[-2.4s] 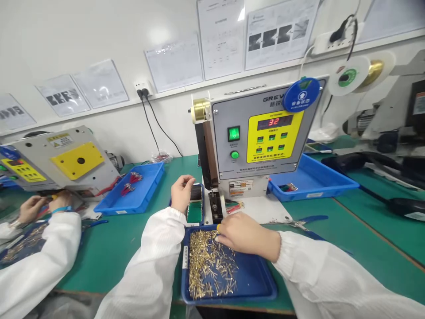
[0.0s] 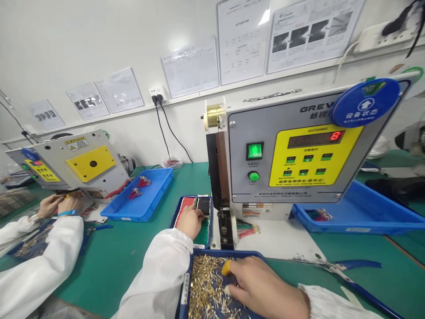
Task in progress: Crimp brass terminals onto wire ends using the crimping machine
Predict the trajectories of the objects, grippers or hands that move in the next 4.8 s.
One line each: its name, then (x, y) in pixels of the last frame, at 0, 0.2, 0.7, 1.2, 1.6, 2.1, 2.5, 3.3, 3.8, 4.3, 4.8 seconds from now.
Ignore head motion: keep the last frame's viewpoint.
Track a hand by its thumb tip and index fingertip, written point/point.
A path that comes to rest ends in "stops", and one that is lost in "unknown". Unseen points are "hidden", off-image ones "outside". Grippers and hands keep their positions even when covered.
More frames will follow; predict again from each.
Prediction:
short insulated wires: hidden hidden hidden hidden hidden hidden (202, 211) (206, 208) (215, 209) stops
small brass terminal: hidden hidden hidden hidden hidden hidden (231, 266) (224, 228) (224, 211) stops
left hand: (201, 215)/(203, 219) (202, 216)/(204, 219) (200, 215)/(203, 216) (201, 209)/(204, 212) (201, 208)/(203, 212) (202, 210)/(205, 214) (201, 210)/(204, 213) (205, 210)/(209, 211) (208, 212)/(215, 209) stops
right hand: (233, 286)/(236, 284) (233, 290)/(233, 286) (230, 299)/(233, 292) (243, 291)/(251, 284) (239, 286)/(243, 291) (238, 277)/(243, 282) (234, 265)/(238, 271) (226, 231)/(224, 226) (224, 211)/(229, 217) stops

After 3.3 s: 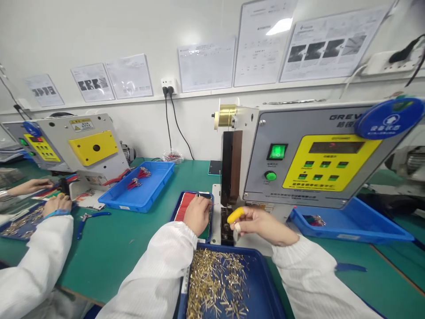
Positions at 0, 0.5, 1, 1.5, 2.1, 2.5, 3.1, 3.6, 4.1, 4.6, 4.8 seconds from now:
short insulated wires: (210, 205) (220, 206) stops
small brass terminal: (230, 224) (230, 208) stops
left hand: (209, 206)/(212, 207) (212, 208)/(219, 206) (214, 208)/(221, 207) (213, 208)/(221, 207) (213, 208)/(221, 208) stops
right hand: (233, 227)/(230, 223) (231, 208)/(234, 214) stops

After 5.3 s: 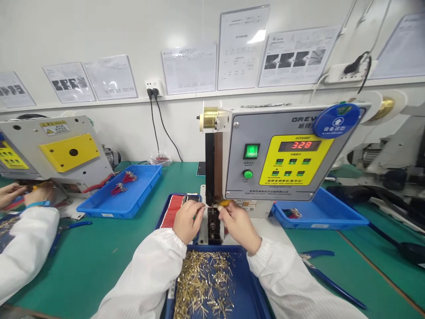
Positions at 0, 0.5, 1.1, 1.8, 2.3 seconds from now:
short insulated wires: (208, 206) (234, 228) stops
small brass terminal: (216, 206) (242, 225) hidden hidden hidden
left hand: (203, 209)/(206, 207) (202, 209)/(205, 207) (203, 209)/(206, 208) (202, 210)/(206, 209) (172, 207)/(175, 208)
right hand: (221, 206)/(223, 214) (248, 220)/(245, 222) (220, 280)/(222, 274) (224, 269)/(228, 275) (218, 265)/(223, 272)

